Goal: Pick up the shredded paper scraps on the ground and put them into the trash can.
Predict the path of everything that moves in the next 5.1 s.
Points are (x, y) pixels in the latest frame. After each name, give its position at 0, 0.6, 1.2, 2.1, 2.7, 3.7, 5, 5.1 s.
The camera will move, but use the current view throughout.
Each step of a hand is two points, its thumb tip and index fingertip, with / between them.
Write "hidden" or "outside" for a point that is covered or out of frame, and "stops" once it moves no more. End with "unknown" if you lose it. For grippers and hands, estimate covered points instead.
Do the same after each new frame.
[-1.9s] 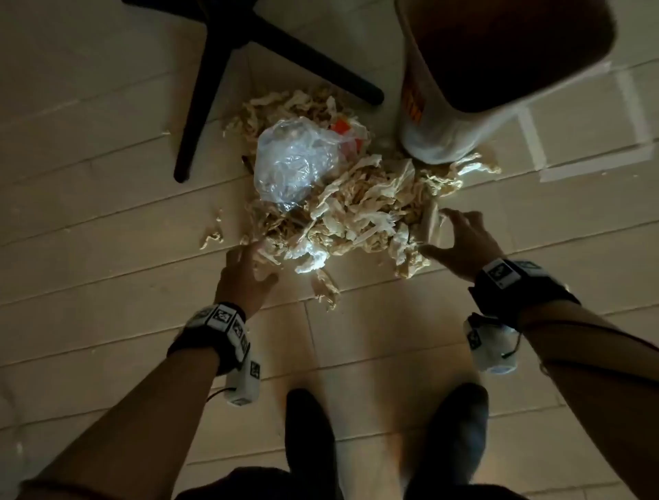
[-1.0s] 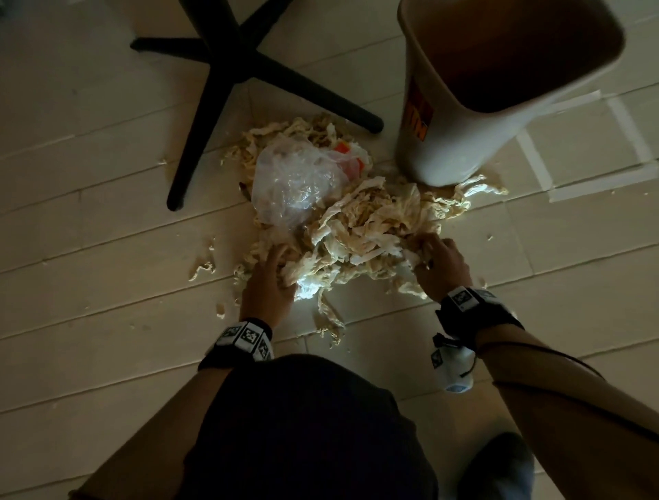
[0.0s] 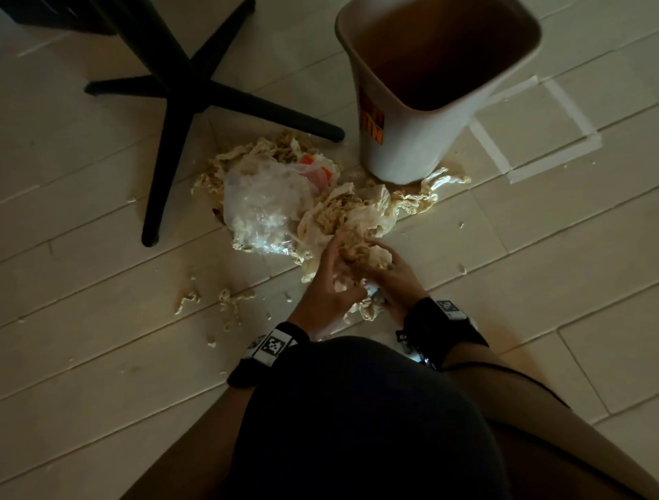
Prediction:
bunch of paper scraps with a straw: (362, 260) (379, 266) (372, 264) (401, 140) (415, 25) hidden hidden hidden
bunch of paper scraps with a plastic fork: (345, 214) (345, 214) (345, 214) (345, 214) (345, 214) (345, 214) (359, 244) (359, 244)
left hand: (373, 287)/(347, 233) (340, 283)/(334, 255) (368, 273)/(381, 232) (303, 230)/(302, 217) (325, 314)/(328, 306) (347, 281)/(353, 270) (355, 275)/(363, 228) (350, 273)/(359, 232)
right hand: (350, 273)/(360, 248) (380, 270)/(385, 241) (351, 291)/(364, 236) (422, 128)/(410, 101) outside (398, 70)/(377, 71) (375, 261)/(366, 255) (376, 257)/(365, 254)

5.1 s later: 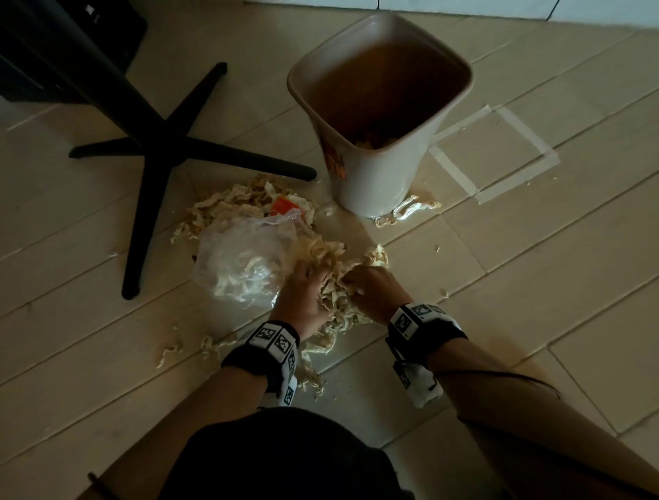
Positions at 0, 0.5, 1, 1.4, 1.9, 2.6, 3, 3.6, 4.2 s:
bunch of paper scraps with a plastic fork: (336, 278) (332, 280) (348, 268) (356, 258) (369, 212) outside (366, 72) (364, 134) (364, 134)
left hand: (330, 308)/(334, 266) (326, 297)/(336, 271) (339, 282)/(345, 247) (340, 273)/(337, 262) (333, 260)/(327, 240) (320, 295)/(326, 286) (314, 304)/(320, 295) (364, 286)/(370, 277) (355, 227)/(336, 200)
right hand: (353, 290)/(343, 287) (321, 318)/(323, 266) (334, 294)/(329, 280) (344, 278)/(337, 271) (357, 219)/(350, 209) outside (340, 64)/(370, 23) (449, 49)/(436, 42) (407, 215)/(412, 193)

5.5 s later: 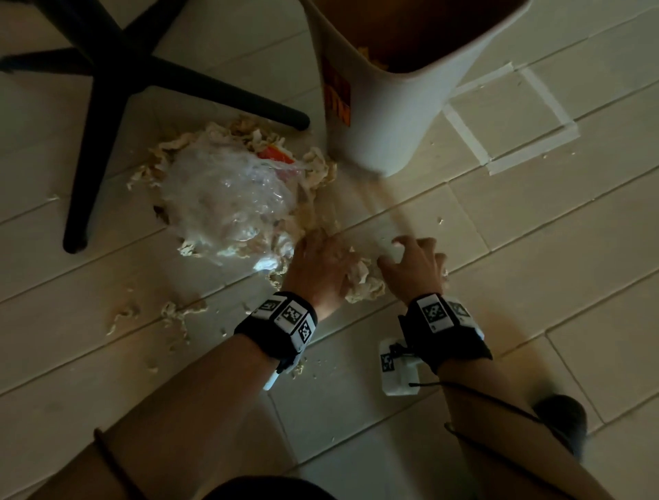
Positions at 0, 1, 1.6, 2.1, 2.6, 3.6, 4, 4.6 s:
small bunch of paper strips: (360, 280) (209, 331) (232, 367) (229, 376) (260, 382) (248, 457) (243, 493) outside
left hand: (345, 281)/(354, 257) (305, 282)/(293, 242) (190, 305)/(165, 296) (291, 319)/(265, 283) (298, 343)/(298, 320) (306, 306)/(290, 288) (331, 333)/(296, 267) (307, 303)/(295, 278)
right hand: (382, 257)/(391, 242) (314, 268)/(304, 252) (295, 259)/(291, 255) (282, 293)/(285, 263) (305, 276)/(304, 280) (286, 289)/(273, 291) (305, 279)/(296, 269) (307, 298)/(287, 281)

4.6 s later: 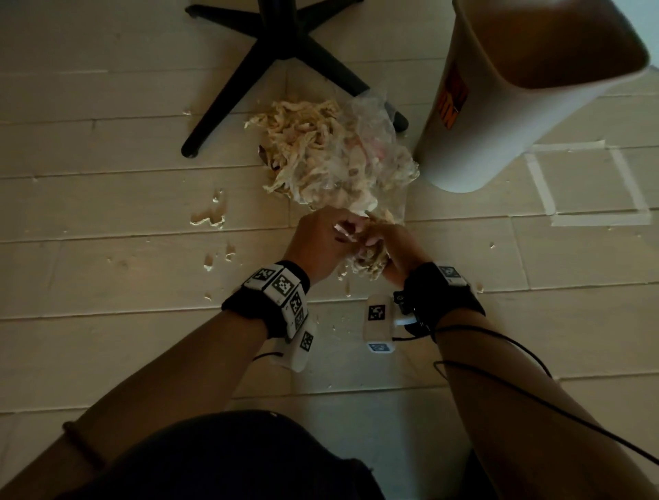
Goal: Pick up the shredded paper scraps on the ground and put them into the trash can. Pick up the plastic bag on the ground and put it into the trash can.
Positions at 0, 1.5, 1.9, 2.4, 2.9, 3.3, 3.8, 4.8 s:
small bunch of paper strips: (367, 254) (568, 7) hidden hidden hidden hidden hidden hidden
clear plastic bag: (369, 153) (369, 153) (388, 158) (388, 168) (372, 132) (370, 143) (367, 149) (333, 185)
left hand: (363, 251)/(363, 226) (361, 191)/(365, 181) (396, 141)/(392, 106) (370, 136)/(378, 96) (373, 91)/(367, 89) (383, 151)/(367, 126) (356, 173)/(339, 128) (348, 195)/(334, 136)
right hand: (367, 245)/(352, 230) outside (502, 9)/(504, 16) (457, 16)/(438, 12) (393, 72)/(393, 72) (358, 140)/(344, 126) (367, 157)/(361, 147) (320, 161)/(311, 154)

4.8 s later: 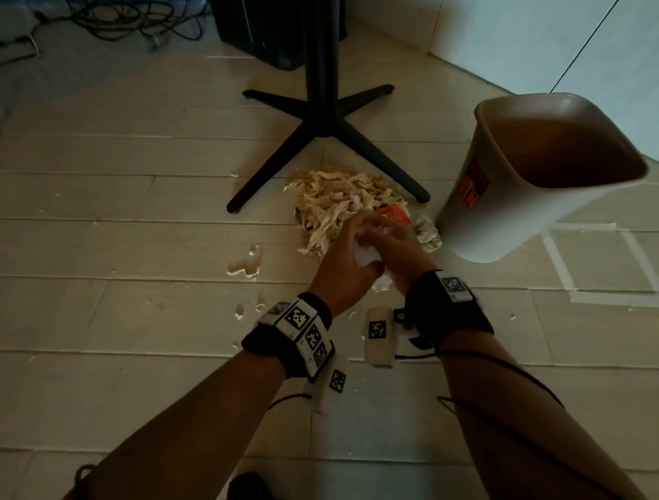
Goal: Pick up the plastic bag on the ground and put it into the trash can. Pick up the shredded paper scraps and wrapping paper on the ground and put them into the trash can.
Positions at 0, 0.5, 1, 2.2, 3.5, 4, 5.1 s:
clear plastic bag: (369, 254) (389, 260) (448, 207) hidden (536, 160) stops
bunch of crumpled paper and wrapping scraps: hidden hidden hidden (381, 265) (365, 263) (373, 255) (391, 278)
left hand: (382, 264)/(373, 213) (386, 253)/(384, 237) (414, 243)/(404, 199) (343, 264)/(346, 254) (262, 289)/(268, 286) (335, 230)/(337, 227) (396, 288)/(405, 275)
right hand: (358, 232)/(351, 226) (383, 233)/(377, 232) (437, 195)/(437, 180) (501, 110)/(496, 100) (368, 287)/(367, 271) (385, 269)/(376, 262) (381, 252)/(367, 268)

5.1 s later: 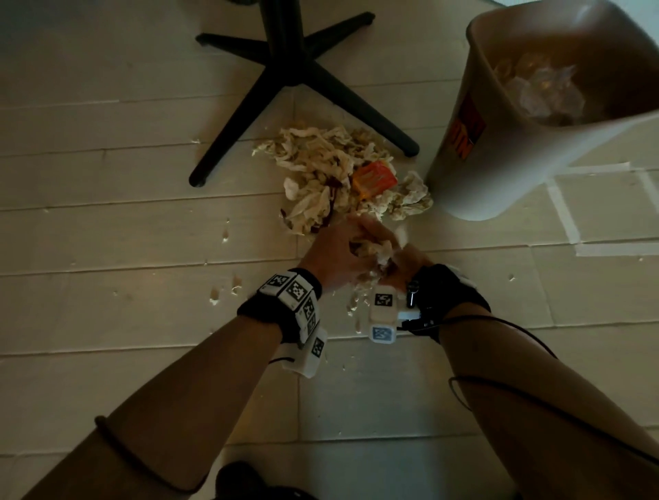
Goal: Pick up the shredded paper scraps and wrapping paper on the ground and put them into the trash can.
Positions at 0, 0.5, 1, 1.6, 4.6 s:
bunch of crumpled paper and wrapping scraps: (373, 250) (371, 238) (387, 232) (396, 222) hidden
left hand: (379, 261)/(387, 246) (383, 265)/(360, 219) (360, 255)/(358, 259) (387, 238)/(377, 207) (362, 185)/(363, 178)
right hand: (361, 220)/(347, 239) (368, 234)/(361, 229) (411, 214)/(401, 220) (419, 199)/(406, 218) (490, 38)/(484, 27)

